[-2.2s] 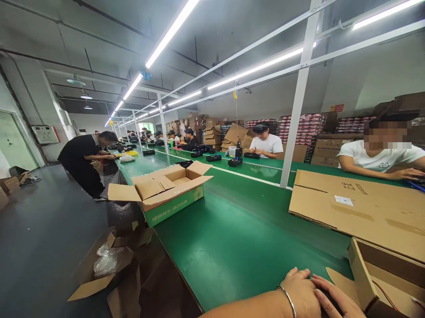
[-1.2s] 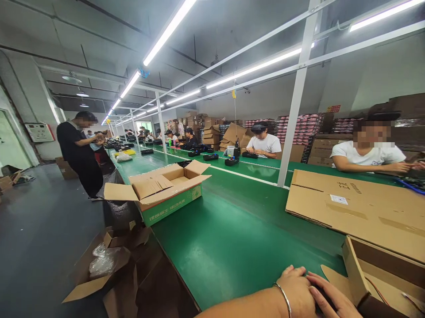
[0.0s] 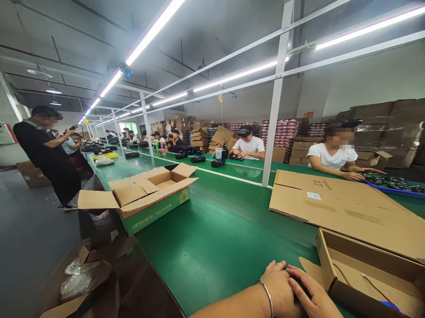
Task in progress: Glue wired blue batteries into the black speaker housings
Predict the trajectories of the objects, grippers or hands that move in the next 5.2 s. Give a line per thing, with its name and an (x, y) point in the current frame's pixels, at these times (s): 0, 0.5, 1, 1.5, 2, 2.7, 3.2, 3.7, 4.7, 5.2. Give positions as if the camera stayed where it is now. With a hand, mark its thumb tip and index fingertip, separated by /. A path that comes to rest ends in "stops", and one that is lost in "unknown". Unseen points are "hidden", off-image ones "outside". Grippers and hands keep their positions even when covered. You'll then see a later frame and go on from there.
left hand: (308, 308)/(312, 281) (309, 308)/(316, 284) (307, 306)/(319, 286) (310, 306)/(322, 287) (309, 305)/(320, 287) stops

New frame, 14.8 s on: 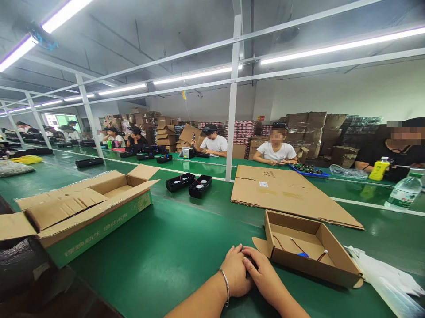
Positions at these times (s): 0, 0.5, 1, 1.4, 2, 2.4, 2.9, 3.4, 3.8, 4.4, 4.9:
black speaker housing: (201, 185) (201, 185) (201, 185) (201, 185) (201, 185) (223, 182) (227, 197) (252, 282) stops
black speaker housing: (180, 182) (180, 182) (180, 182) (180, 182) (180, 182) (180, 182) (180, 182) (180, 182) (194, 186) (194, 211) (198, 229)
left hand: (257, 277)/(265, 257) (258, 276)/(265, 257) (257, 276)/(265, 256) (257, 277)/(265, 257) (231, 222)/(232, 214) (213, 200)/(211, 190) (217, 220)/(219, 213) (214, 225)/(214, 216) (189, 190)/(192, 188) (200, 226)/(198, 221) (206, 264)/(213, 255)
right hand: (244, 259)/(241, 253) (244, 259)/(241, 253) (244, 258)/(240, 253) (244, 259)/(241, 253) (248, 256)/(247, 245) (246, 262)/(243, 249) (249, 253)/(248, 242) (257, 251)/(258, 237) (256, 250)/(256, 236) (276, 242)/(275, 225) (311, 262)/(299, 256)

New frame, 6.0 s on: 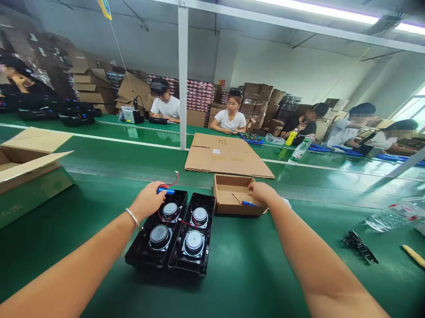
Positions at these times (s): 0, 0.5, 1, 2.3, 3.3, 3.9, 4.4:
black speaker housing: (161, 230) (161, 230) (161, 230) (161, 230) (161, 230) (156, 244) (150, 257)
blue battery with wire: (166, 191) (167, 192) (168, 193) (167, 194) (161, 203) stops
blue battery with wire: (248, 204) (245, 204) (232, 182) (196, 197) (196, 199) (196, 199) hidden
translucent glue squeeze bottle: (280, 215) (280, 215) (280, 215) (280, 215) (280, 215) (278, 193) (184, 194)
right hand: (248, 193)/(248, 191) (243, 203)/(245, 199) (235, 175)/(235, 175) (195, 196)/(195, 195) (244, 189)/(247, 181) (274, 202)/(291, 192) (179, 202)/(190, 180)

